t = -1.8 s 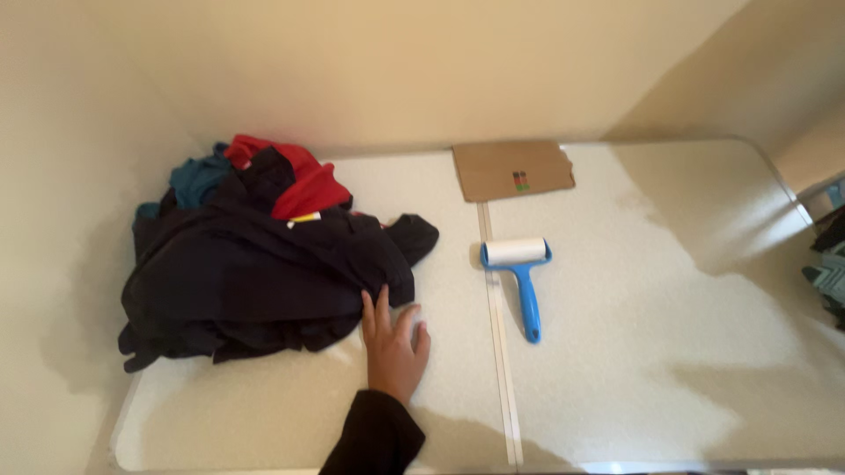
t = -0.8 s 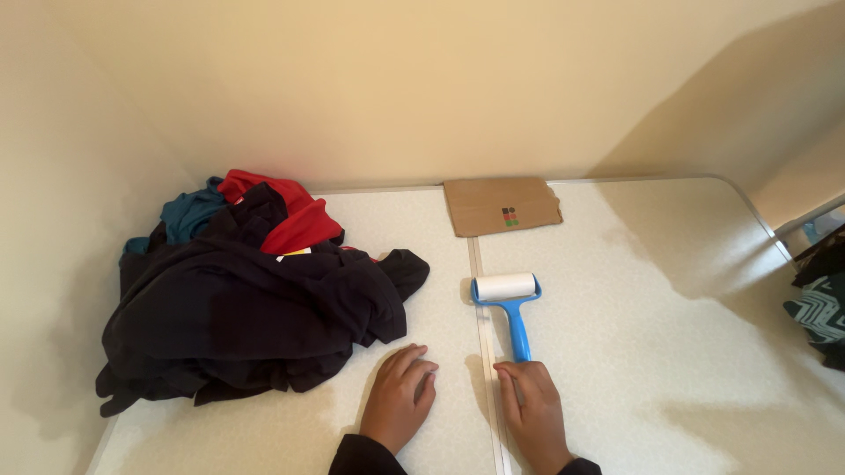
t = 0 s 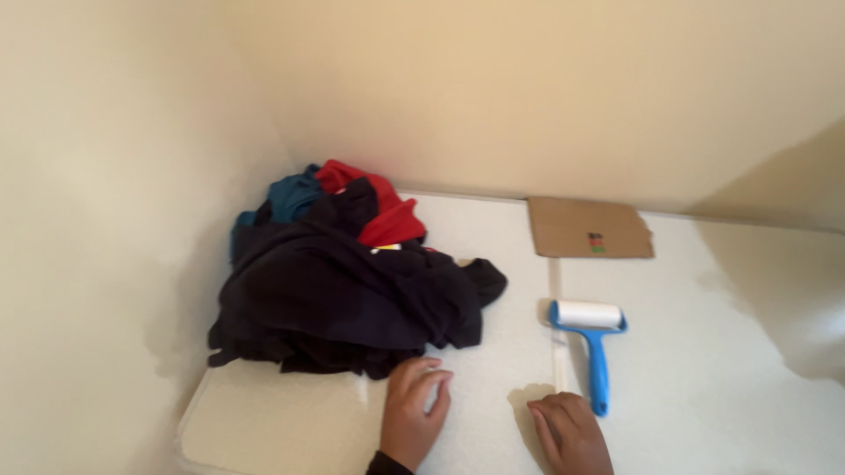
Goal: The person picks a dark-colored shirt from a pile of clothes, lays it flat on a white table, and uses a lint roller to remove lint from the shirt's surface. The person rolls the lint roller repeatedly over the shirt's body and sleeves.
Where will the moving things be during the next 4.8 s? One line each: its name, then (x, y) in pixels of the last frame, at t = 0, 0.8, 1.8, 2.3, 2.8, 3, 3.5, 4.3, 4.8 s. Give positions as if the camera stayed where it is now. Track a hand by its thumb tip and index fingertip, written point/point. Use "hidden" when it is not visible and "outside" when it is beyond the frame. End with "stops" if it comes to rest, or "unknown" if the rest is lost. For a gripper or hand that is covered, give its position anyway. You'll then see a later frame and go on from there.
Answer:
dark navy T-shirt with white print: (337, 293) (357, 313) (471, 372) (449, 400) (512, 368) (499, 379) (555, 397) (520, 400) (625, 429)
black shirt with yellow and white graphic: (387, 249) (387, 249) (387, 249) (372, 295) (335, 244) (335, 260) (298, 229) (401, 287) (401, 287)
red garment: (385, 208) (385, 208) (385, 208) (363, 227) (338, 174) (333, 191) (302, 169) (357, 183) (357, 183)
left hand: (445, 385)/(445, 375) (411, 364)/(408, 352) (427, 404)/(424, 401) (340, 295)/(342, 283) (294, 249)/(271, 222) (416, 346)/(407, 305) (285, 252)/(288, 228) (490, 411)/(501, 381) (517, 451)/(510, 384)
right hand: (536, 413)/(536, 404) (437, 359)/(445, 304) (483, 390)/(504, 325) (507, 399)/(498, 361) (575, 384)/(583, 351) (526, 398)/(537, 356) (576, 405)/(587, 369) (543, 425)/(553, 393) (754, 448)/(748, 392)

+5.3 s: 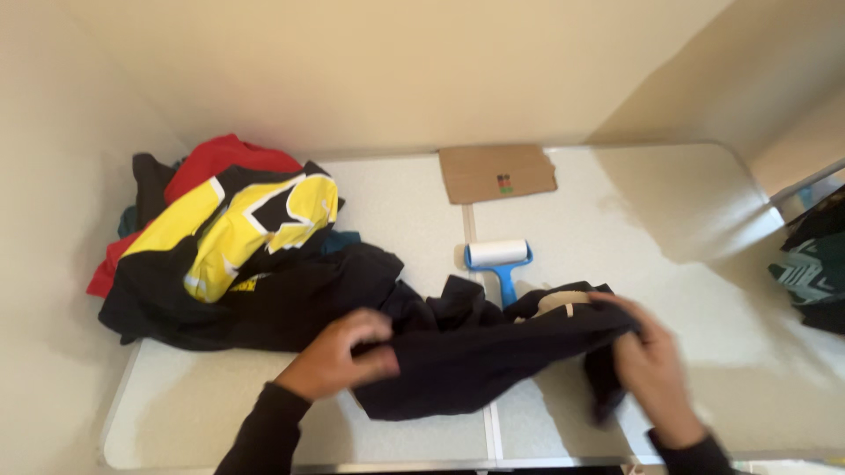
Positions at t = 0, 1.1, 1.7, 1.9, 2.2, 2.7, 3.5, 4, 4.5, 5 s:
dark navy T-shirt with white print: (482, 354) (498, 313) (472, 257) (430, 207) (402, 279) (408, 274) (423, 278) (412, 271) (422, 276) (501, 320)
blue lint roller: (503, 272) (503, 272) (503, 272) (503, 272) (503, 272) (518, 262) (633, 292) (663, 309) (675, 301) (675, 301)
left hand: (391, 355)/(387, 332) (411, 347)/(426, 310) (321, 208)/(336, 180) (265, 169)/(283, 138) (257, 310)/(273, 295) (448, 376)/(441, 329) (476, 410)/(495, 397) (469, 395)/(476, 369) (506, 385)/(506, 372) (469, 288)/(470, 278)
right hand: (612, 326)/(593, 298) (609, 284)/(607, 252) (621, 217)/(621, 205) (623, 256)/(619, 238) (521, 369)/(517, 341) (502, 295)/(510, 294) (613, 301)/(606, 302) (638, 330)/(665, 323) (616, 374)/(653, 330) (698, 336)/(703, 315)

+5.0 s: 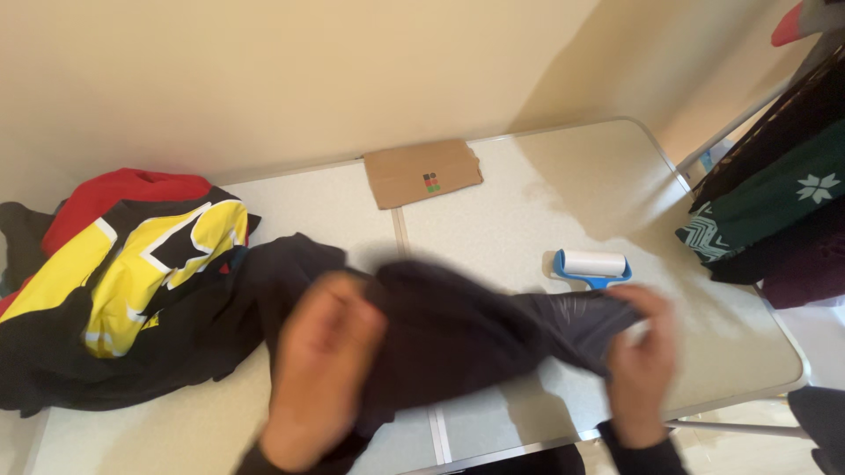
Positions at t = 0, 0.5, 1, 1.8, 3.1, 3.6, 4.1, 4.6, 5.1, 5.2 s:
dark navy T-shirt with white print: (422, 336) (430, 331) (450, 363) (451, 363) (382, 321) (367, 307) (370, 362) stops
left hand: (378, 312)/(379, 301) (387, 337)/(356, 306) (386, 329)/(372, 307) (426, 351)/(420, 324) (353, 377)/(339, 384) (258, 378)/(252, 386) (257, 427)/(227, 404) (353, 388)/(324, 357) stops
right hand: (612, 317)/(613, 297) (513, 364)/(524, 336) (550, 316)/(561, 276) (555, 353)/(556, 302) (471, 377)/(476, 373) (556, 252)/(560, 254) (510, 359)/(513, 340) (534, 309)/(529, 302) (444, 380)/(454, 355) (447, 367)/(454, 347)

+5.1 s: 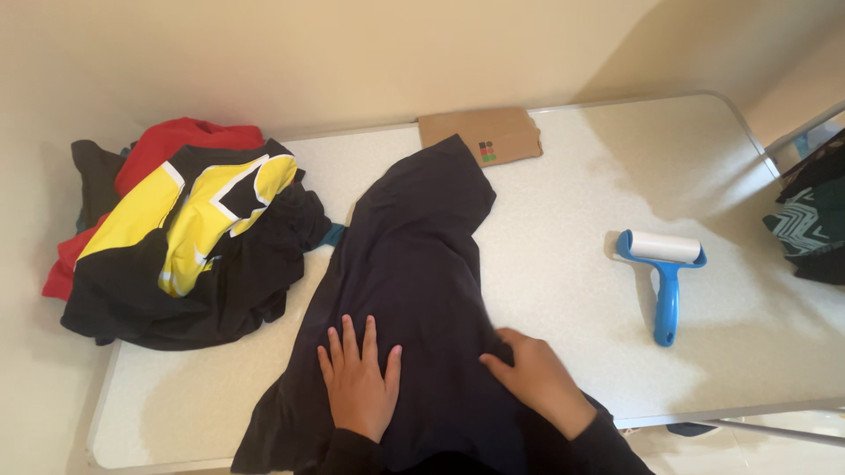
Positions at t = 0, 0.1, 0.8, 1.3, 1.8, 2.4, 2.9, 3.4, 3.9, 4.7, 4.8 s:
dark navy T-shirt with white print: (420, 330) (418, 329) (417, 329) (420, 333) (446, 335) (452, 335) (449, 339) (469, 338) (476, 337) (470, 330) (468, 331)
blue lint roller: (667, 269) (667, 269) (667, 269) (667, 269) (667, 269) (667, 269) (667, 269) (667, 269) (666, 263) (691, 243) (690, 238)
left hand: (397, 350)/(367, 319) (397, 350)/(367, 320) (410, 352)/(375, 319) (409, 352)/(373, 320) (400, 380)/(359, 340) (378, 278)/(359, 253) (372, 294)/(336, 267) (381, 301)/(326, 274) (446, 314)/(418, 272) (515, 290)/(490, 247) (514, 289)/(489, 247)
right hand: (489, 350)/(500, 327) (494, 337)/(501, 319) (473, 336)/(482, 308) (515, 263)/(516, 253) (528, 228)/(544, 187) (567, 316)/(577, 287) (567, 308)/(584, 297) (643, 312)/(658, 293) (660, 283)/(683, 272) (577, 272)/(596, 239) (568, 256)/(590, 225)

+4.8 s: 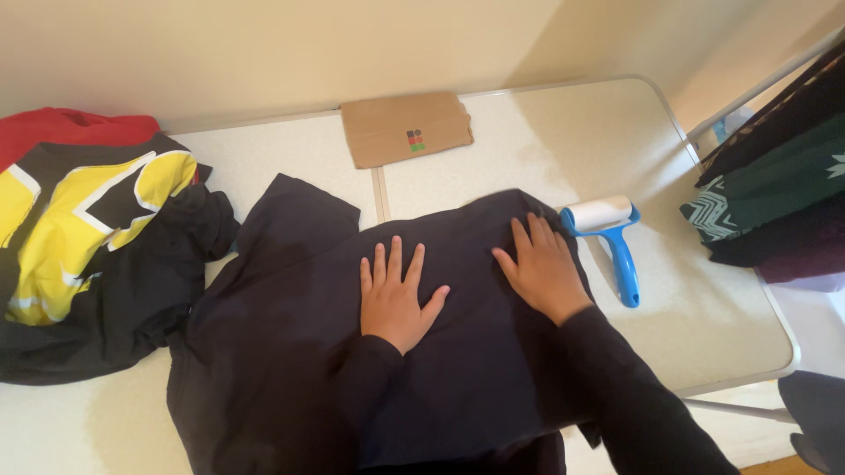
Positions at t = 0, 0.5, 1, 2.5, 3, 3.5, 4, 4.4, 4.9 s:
dark navy T-shirt with white print: (396, 336) (396, 323) (408, 312) (413, 308) (417, 308) (418, 301) (415, 311) (403, 322) (403, 322)
blue lint roller: (611, 235) (592, 224) (592, 224) (592, 224) (592, 224) (592, 224) (592, 224) (592, 224) (656, 233)
left hand: (443, 290)/(418, 245) (335, 233)/(322, 213) (324, 213)/(296, 185) (240, 264)/(233, 242) (269, 279)/(257, 265) (295, 213)/(272, 182) (330, 232)/(312, 201) (407, 273)/(391, 238) (420, 271)/(412, 237)
right hand: (499, 253)/(520, 220) (479, 257)/(496, 223) (491, 255)/(511, 221) (393, 303)/(402, 270) (386, 300)/(402, 260) (321, 244)/(336, 196) (381, 238)/(391, 202) (616, 267)/(643, 255) (632, 269)/(644, 267)

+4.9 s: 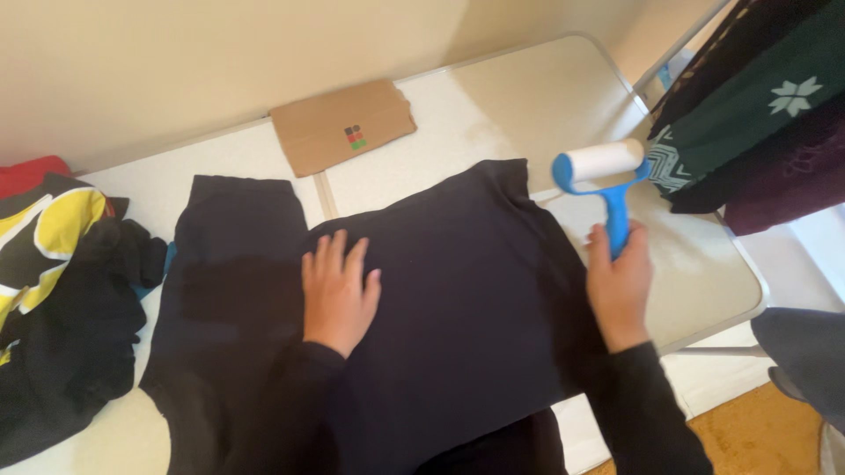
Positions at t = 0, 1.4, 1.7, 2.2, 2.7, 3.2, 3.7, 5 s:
dark navy T-shirt with white print: (376, 323) (385, 305) (391, 319) (391, 319) (390, 330) (394, 322) (383, 314) (390, 293)
blue lint roller: (611, 193) (629, 264) (559, 259) (527, 212) (534, 246) (566, 175) (545, 209) (544, 208)
left hand: (378, 273)/(365, 239) (485, 214)/(479, 178) (386, 259)/(370, 229) (334, 285)/(301, 253) unknown
right hand: (596, 233)/(608, 228) (617, 310)/(634, 282) (564, 300)/(579, 265) (535, 239)/(546, 211) (550, 275)/(561, 244) (568, 216)/(590, 187) (546, 252)/(566, 230) (542, 257)/(556, 235)

